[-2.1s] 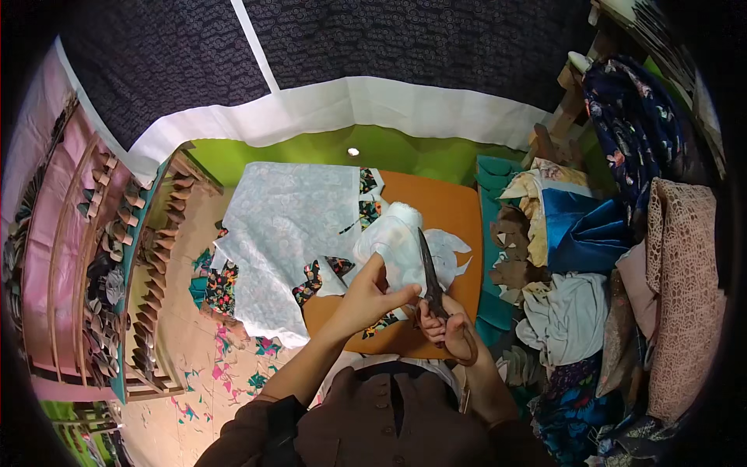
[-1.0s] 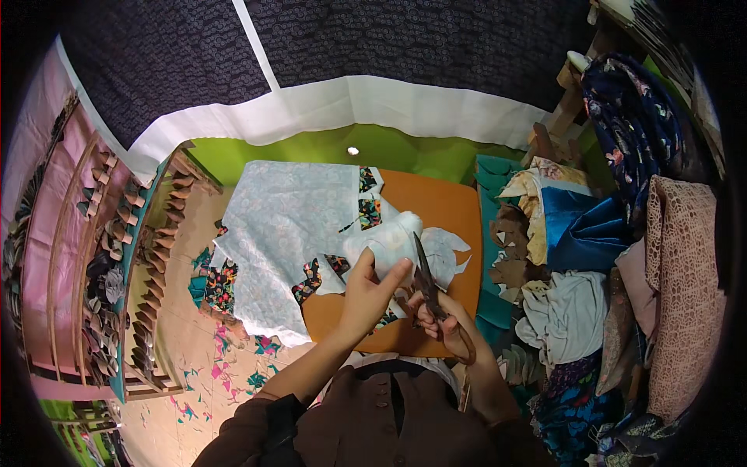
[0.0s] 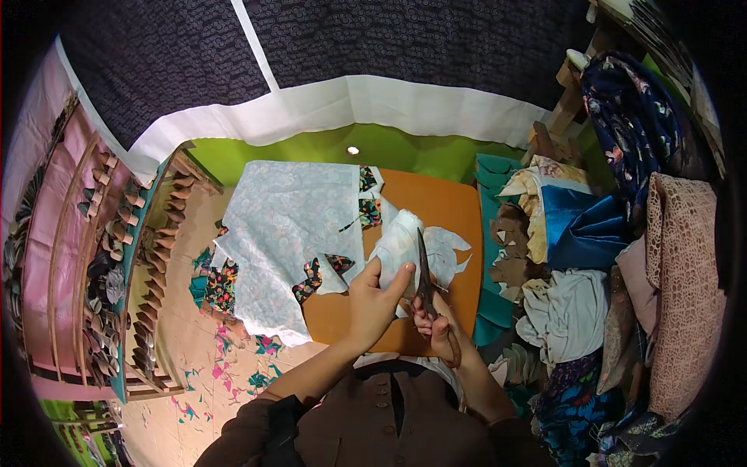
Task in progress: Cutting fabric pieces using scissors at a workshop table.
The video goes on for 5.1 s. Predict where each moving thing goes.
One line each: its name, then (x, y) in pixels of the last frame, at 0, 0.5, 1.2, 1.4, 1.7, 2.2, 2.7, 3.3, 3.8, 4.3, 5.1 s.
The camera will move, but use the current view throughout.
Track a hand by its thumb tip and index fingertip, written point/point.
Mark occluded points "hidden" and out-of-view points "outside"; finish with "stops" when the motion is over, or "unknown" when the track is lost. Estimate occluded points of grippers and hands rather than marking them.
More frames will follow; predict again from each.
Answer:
right hand: (440, 322)/(409, 300) (447, 314)/(413, 313) (453, 315)/(412, 305) (450, 315)/(414, 310) (455, 317)/(417, 305) (443, 314)/(423, 312) (451, 313)/(413, 306) (445, 309)/(420, 309) (438, 313)/(423, 312) (439, 316)/(420, 312) (448, 315)/(416, 307)

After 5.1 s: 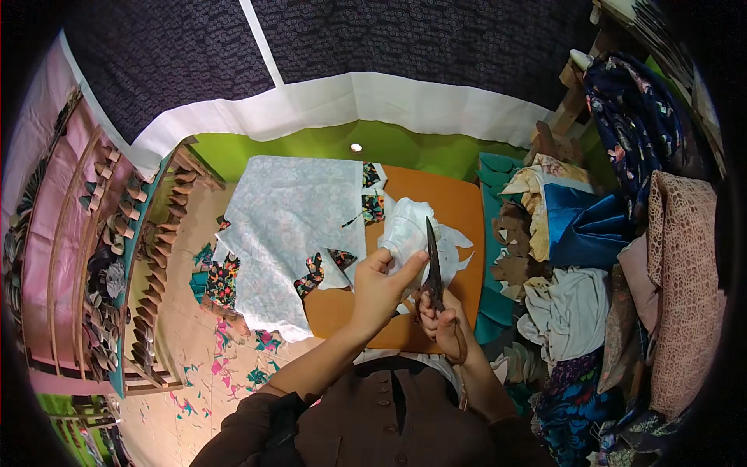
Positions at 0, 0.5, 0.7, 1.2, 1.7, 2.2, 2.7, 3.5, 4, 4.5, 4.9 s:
small white-backed floral fabric piece: (406, 233) (407, 236) (403, 232) (403, 236) (402, 239) (403, 241) (399, 241) (400, 246) stops
left hand: (422, 257)/(417, 252) (420, 265)/(417, 257) (417, 245)/(414, 244) (415, 253)/(414, 252) (416, 257)/(413, 253) (416, 262)/(413, 259) (417, 258)/(414, 254) (411, 269)/(410, 260) (414, 263)/(412, 258) (408, 253)/(406, 245) (411, 258)/(410, 248)
right hand: (451, 309)/(419, 301) (449, 305)/(426, 304) (442, 306)/(427, 308) (436, 311)/(426, 304) (448, 314)/(421, 300) (445, 311)/(425, 299) (439, 307)/(417, 294) (431, 303)/(419, 305) (448, 316)/(424, 305) (447, 318)/(423, 300) (429, 307)/(419, 300)

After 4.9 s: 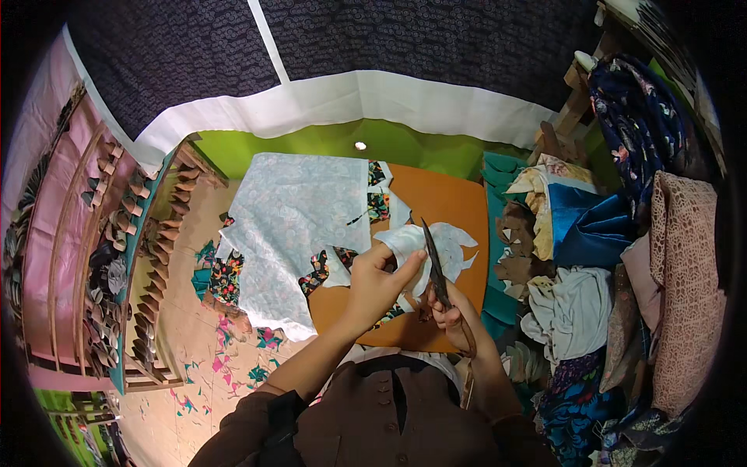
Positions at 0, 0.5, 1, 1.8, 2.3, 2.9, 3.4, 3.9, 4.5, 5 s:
small white-backed floral fabric piece: (405, 245) (406, 247) (407, 251) (406, 249) (406, 252) (407, 257) (410, 259) (407, 262) (407, 266) (409, 271)
left hand: (419, 255)/(417, 244) (422, 259)/(420, 254) (421, 268)/(421, 256) (416, 257)/(404, 263) (422, 259)/(414, 259) (419, 265)/(413, 266) (422, 269)/(417, 271) (408, 253)/(402, 268) stops
right hand: (436, 304)/(426, 297) (459, 314)/(429, 298) (463, 314)/(431, 300) (432, 307)/(430, 299) (461, 310)/(431, 298) (454, 304)/(427, 299) (448, 301)/(430, 300) (434, 309)/(432, 304) (424, 314)/(433, 299) (430, 310)/(433, 300)

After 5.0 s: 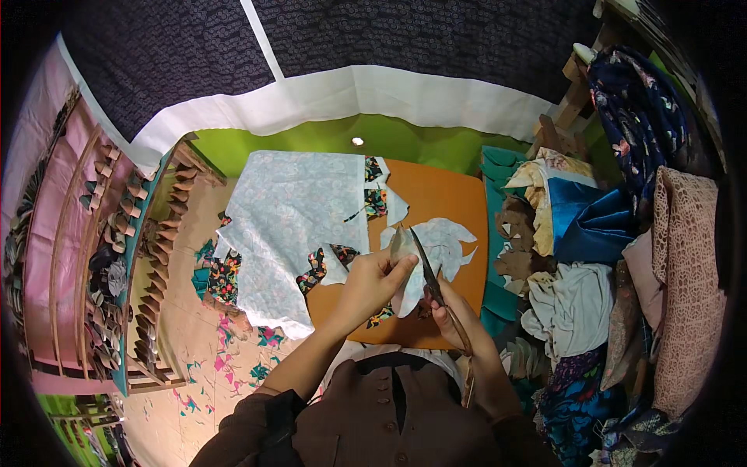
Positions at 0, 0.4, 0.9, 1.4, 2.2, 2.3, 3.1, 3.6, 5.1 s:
large metal scissors: (431, 280) (430, 280) (431, 282) (434, 283) (434, 281) (435, 281) (438, 280) (437, 280) (446, 287)
small white-backed floral fabric piece: (406, 270) (404, 271) (406, 275) (407, 274) (411, 274) (411, 274) (414, 276) (415, 277) (423, 287)
left hand: (413, 258)/(401, 272) (413, 258)/(397, 276) (414, 265)/(399, 283) (409, 254)/(404, 262) (414, 257)/(402, 269) (415, 258)/(403, 270) (418, 258)/(410, 270) (418, 253)/(412, 256) (425, 264)/(421, 265)
right hand: (428, 309)/(431, 299) (437, 308)/(427, 305) (424, 312)/(432, 300) (433, 309)/(432, 303) (432, 294)/(427, 297) (433, 294)/(427, 296) (441, 308)/(430, 298) (452, 309)/(431, 301) (442, 318)/(437, 303)

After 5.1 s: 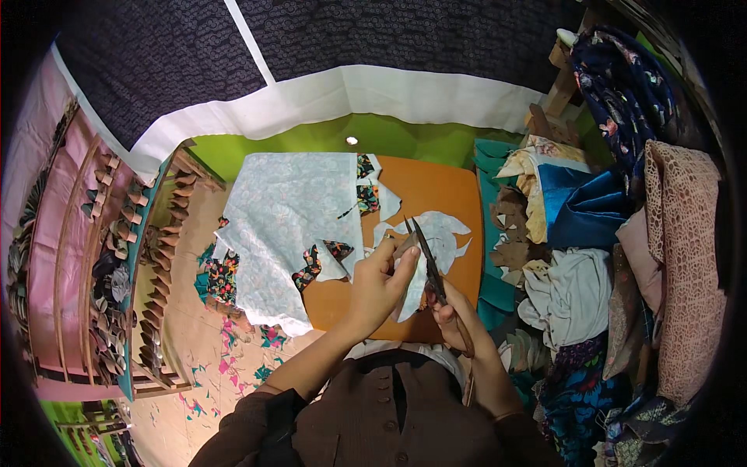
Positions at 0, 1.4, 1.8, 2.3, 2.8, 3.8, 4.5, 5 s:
large metal scissors: (434, 276) (422, 274) (416, 276) (383, 268) (378, 266) (369, 192) (345, 234) (331, 217)
small white-backed floral fabric piece: (411, 276) (396, 283) (391, 284) (359, 282) (343, 257) (338, 240) (290, 204) (294, 236)
left hand: (411, 252)/(408, 254) (406, 260)/(394, 269) (398, 267)/(392, 271) (372, 265)/(359, 270) (330, 232)/(345, 232) (331, 266)/(340, 265) (295, 218)/(288, 204) (298, 225)/(301, 226)
right hand: (431, 306)/(427, 293) (432, 294)/(418, 294) (426, 300)/(409, 293) (400, 297)/(386, 293) (359, 279)/(362, 262) (353, 213)/(356, 196) (320, 246)/(327, 239) (307, 230)/(317, 222)

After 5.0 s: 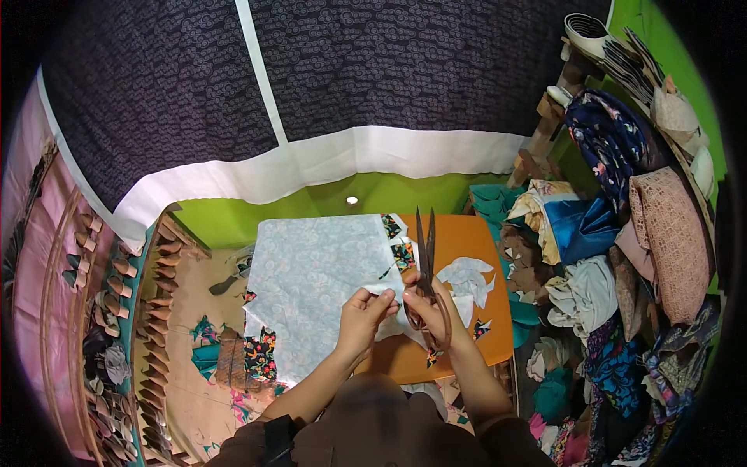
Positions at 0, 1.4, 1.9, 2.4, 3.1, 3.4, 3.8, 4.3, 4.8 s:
large metal scissors: (425, 280) (404, 296) (404, 296) (409, 301) (414, 303) (417, 305) (418, 312) stops
small white-backed floral fabric piece: (386, 304) (379, 277) (376, 278) (376, 274) (379, 271) (384, 272) (384, 274) (382, 276) (387, 280)
left hand: (389, 292)/(388, 293) (390, 282)/(385, 279) (390, 284)/(386, 277) (396, 293)/(385, 271) (400, 300)/(385, 268) (398, 300)/(382, 268) stops
right hand: (406, 295)/(408, 286) (412, 324)/(399, 317) (417, 330)/(404, 319) (435, 328)/(404, 321) (435, 333)/(412, 327) (435, 326)/(417, 331) (413, 342)/(415, 332) (439, 318)/(412, 333) (432, 334)/(414, 337)

